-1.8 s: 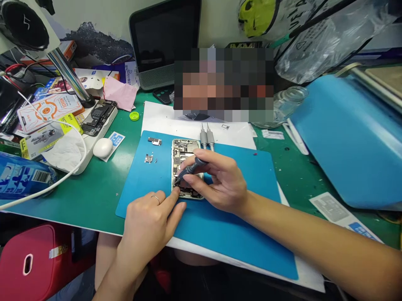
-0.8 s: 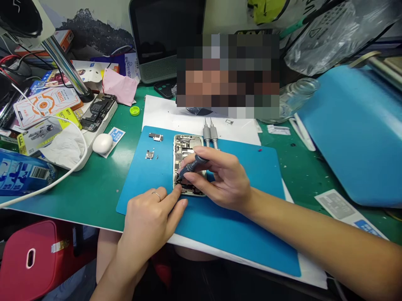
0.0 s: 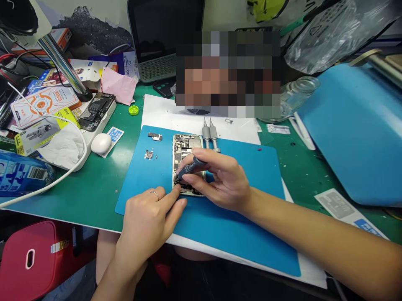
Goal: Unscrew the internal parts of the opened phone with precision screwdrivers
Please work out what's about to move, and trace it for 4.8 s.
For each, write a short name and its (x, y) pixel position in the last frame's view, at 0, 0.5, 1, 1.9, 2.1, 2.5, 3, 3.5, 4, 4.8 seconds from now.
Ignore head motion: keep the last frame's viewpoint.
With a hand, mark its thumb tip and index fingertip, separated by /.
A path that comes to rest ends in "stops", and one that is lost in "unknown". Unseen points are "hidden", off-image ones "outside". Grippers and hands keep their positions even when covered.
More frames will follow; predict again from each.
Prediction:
dark grey precision screwdriver: (190, 167) (189, 171) (188, 173) (187, 172) (186, 175) (184, 174) stops
right hand: (185, 179)/(193, 153) (188, 181)/(195, 158) (189, 181)/(193, 163) (193, 177)/(191, 161) (190, 183)/(187, 167) (188, 180)/(185, 165) (190, 179)/(187, 166) (188, 179)/(182, 170) stops

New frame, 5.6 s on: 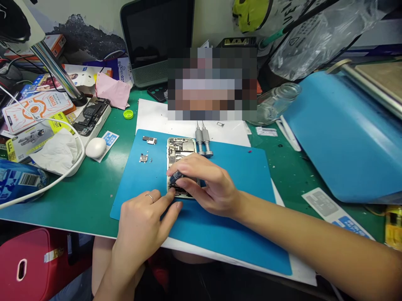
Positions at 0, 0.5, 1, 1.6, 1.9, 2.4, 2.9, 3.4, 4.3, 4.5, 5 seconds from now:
dark grey precision screwdriver: (176, 177) (175, 179) (249, 148) (234, 130) (230, 136) (220, 137) (215, 136) (210, 137) stops
grey precision screwdriver: (205, 138) (205, 138) (205, 138) (205, 138) (205, 138) (205, 138) (205, 138) (222, 137) (310, 121) (293, 130) (274, 140)
right hand: (181, 182)/(176, 172) (181, 184)/(174, 174) (228, 156)/(265, 136) (235, 136)/(215, 134) (226, 138)/(212, 132) (217, 147)/(208, 141) (217, 147)/(205, 147) (212, 153)/(204, 152) (276, 117)/(267, 117) (270, 120)/(254, 123) (253, 123)/(243, 117)

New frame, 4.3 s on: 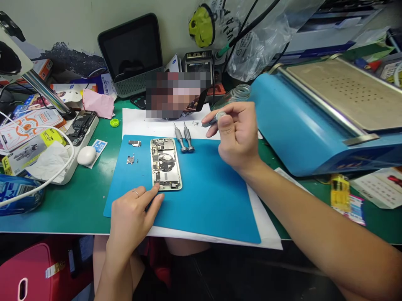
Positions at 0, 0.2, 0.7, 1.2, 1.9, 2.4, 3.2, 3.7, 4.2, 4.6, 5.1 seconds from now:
grey precision screwdriver: (212, 121) (203, 128) (204, 134) (205, 123) (202, 128) (200, 132) (172, 165) (161, 177) (166, 164) (169, 170) (173, 166)
left hand: (160, 196)/(159, 185) (160, 195)/(160, 184) (161, 195)/(160, 185) (160, 196)/(160, 185) (160, 196)/(160, 185) (161, 196)/(160, 184) (162, 196)/(160, 185) (161, 196)/(160, 187) (156, 193)/(156, 180) (155, 178)/(156, 166) (158, 178)/(160, 171)
right hand: (221, 117)/(218, 117) (216, 120)/(211, 122) (208, 123)/(203, 118) (196, 130)/(204, 115) (193, 135)/(197, 115) (190, 139)/(194, 116) (175, 171)/(176, 161) (165, 181)/(160, 179) (170, 166)/(169, 156) (171, 175)/(171, 161) (170, 178)/(178, 148)

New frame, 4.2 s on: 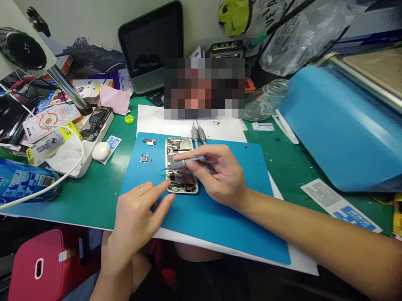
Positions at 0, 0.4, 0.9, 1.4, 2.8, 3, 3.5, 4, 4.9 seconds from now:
grey precision screwdriver: (183, 164) (188, 171) (194, 167) (201, 155) (198, 161) stops
left hand: (170, 193)/(170, 180) (170, 178)/(171, 165) (173, 177)/(176, 170) (168, 179)/(169, 167) (169, 180)/(171, 178) (169, 180)/(171, 178) (169, 180)/(172, 178) (170, 182)/(173, 179) (171, 183)/(172, 177)
right hand: (188, 166)/(189, 155) (189, 176)/(192, 161) (188, 180)/(204, 148) (194, 166)/(217, 130) (192, 169)/(210, 138) stops

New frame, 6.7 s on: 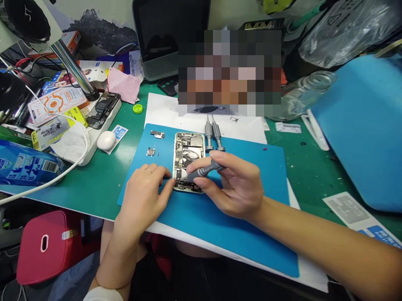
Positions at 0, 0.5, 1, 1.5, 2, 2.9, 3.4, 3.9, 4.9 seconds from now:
grey precision screwdriver: (202, 171) (192, 177) (190, 179) (188, 179) (186, 179) (186, 179) (184, 179) (185, 179) (183, 182)
right hand: (195, 181)/(213, 157) (189, 187)/(201, 166) (191, 189)/(194, 170) (195, 185)/(187, 169) (192, 185)/(181, 172) (195, 185)/(183, 176) (196, 184)/(182, 174) (194, 184)/(182, 175) (192, 188)/(182, 181)

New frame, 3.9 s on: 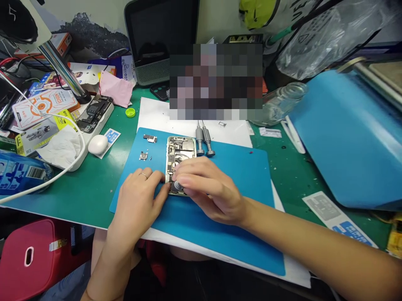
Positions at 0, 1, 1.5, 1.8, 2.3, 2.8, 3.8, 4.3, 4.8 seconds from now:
grey precision screwdriver: (178, 185) (176, 188) (177, 185) (176, 188) (177, 188) (199, 179) (242, 125) (238, 127) (218, 137)
left hand: (166, 182)/(160, 190) (166, 182)/(161, 189) (166, 182)/(160, 190) (166, 183)/(161, 190) (165, 182)/(161, 188) (164, 182)/(162, 184) (158, 179)/(159, 181) stops
right hand: (187, 189)/(175, 182) (184, 193)/(174, 187) (183, 189)/(175, 182) (183, 193)/(175, 191) (182, 192)/(178, 187) (189, 179)/(216, 164) (235, 129)/(233, 109) (230, 128)/(219, 122) (208, 141)/(201, 132)

